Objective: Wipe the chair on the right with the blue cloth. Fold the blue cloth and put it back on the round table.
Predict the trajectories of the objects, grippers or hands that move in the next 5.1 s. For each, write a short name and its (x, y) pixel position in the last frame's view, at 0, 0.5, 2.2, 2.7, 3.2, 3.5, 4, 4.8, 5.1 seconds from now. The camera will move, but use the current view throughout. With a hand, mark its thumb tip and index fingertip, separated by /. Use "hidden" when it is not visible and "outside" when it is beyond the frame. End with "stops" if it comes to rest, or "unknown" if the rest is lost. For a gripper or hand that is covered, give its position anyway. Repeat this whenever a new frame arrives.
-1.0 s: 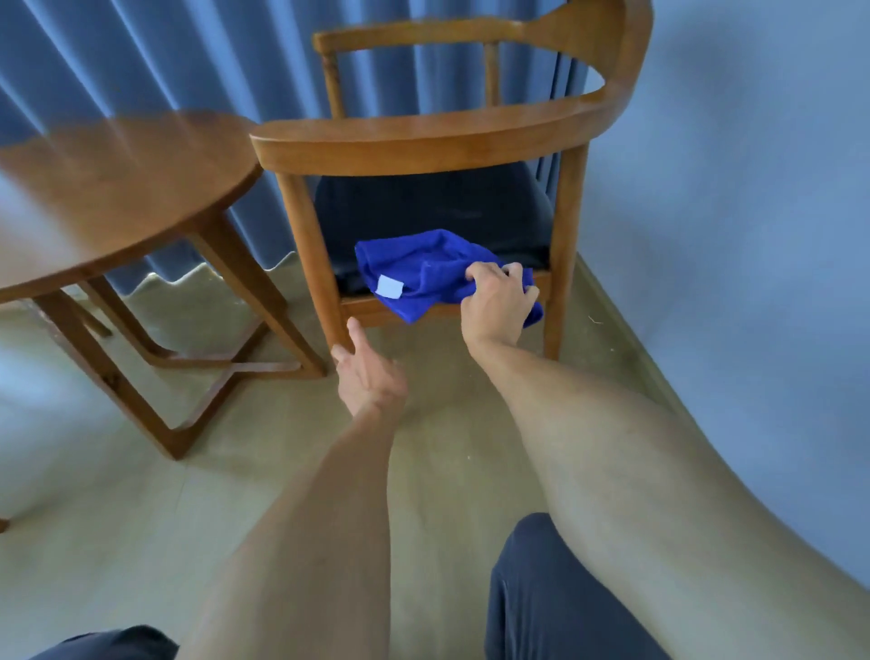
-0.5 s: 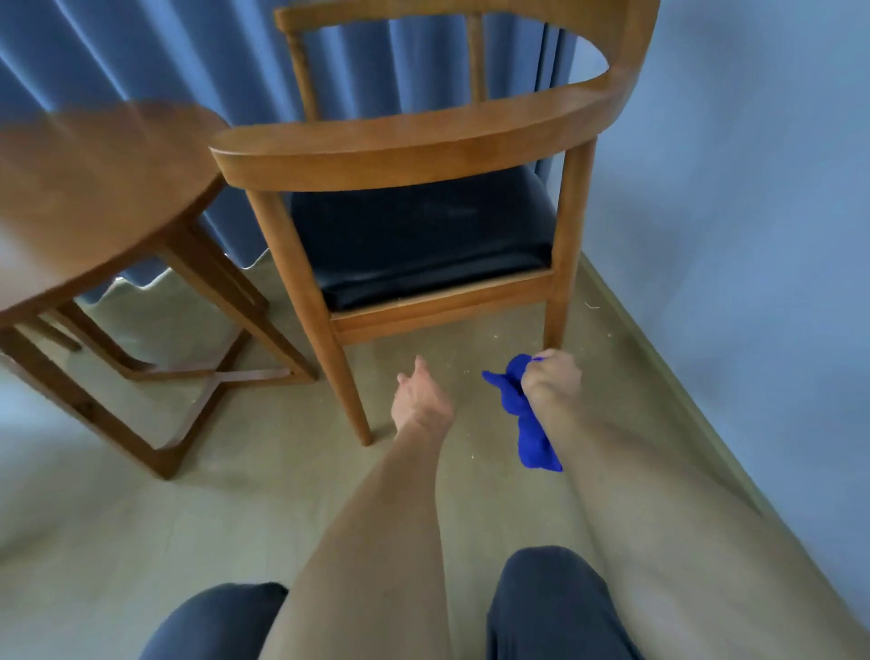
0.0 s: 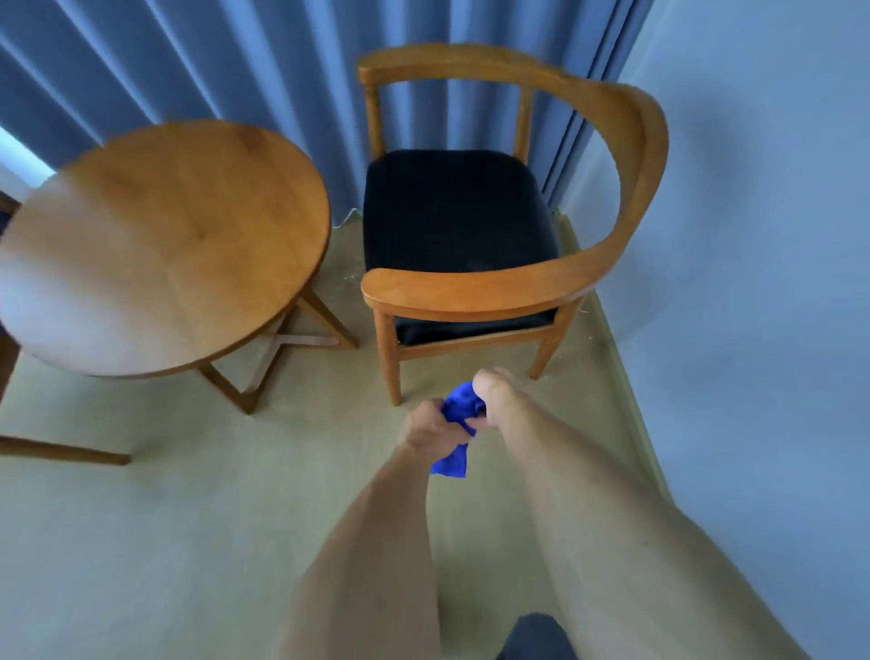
blue cloth: (457, 425) (176, 294) hidden outside (40, 148) (118, 197) (143, 210) (187, 205) (187, 202)
left hand: (463, 434)/(454, 419) (121, 180)/(144, 222) unknown
right hand: (477, 392)/(470, 392) (245, 209)/(262, 236) unknown

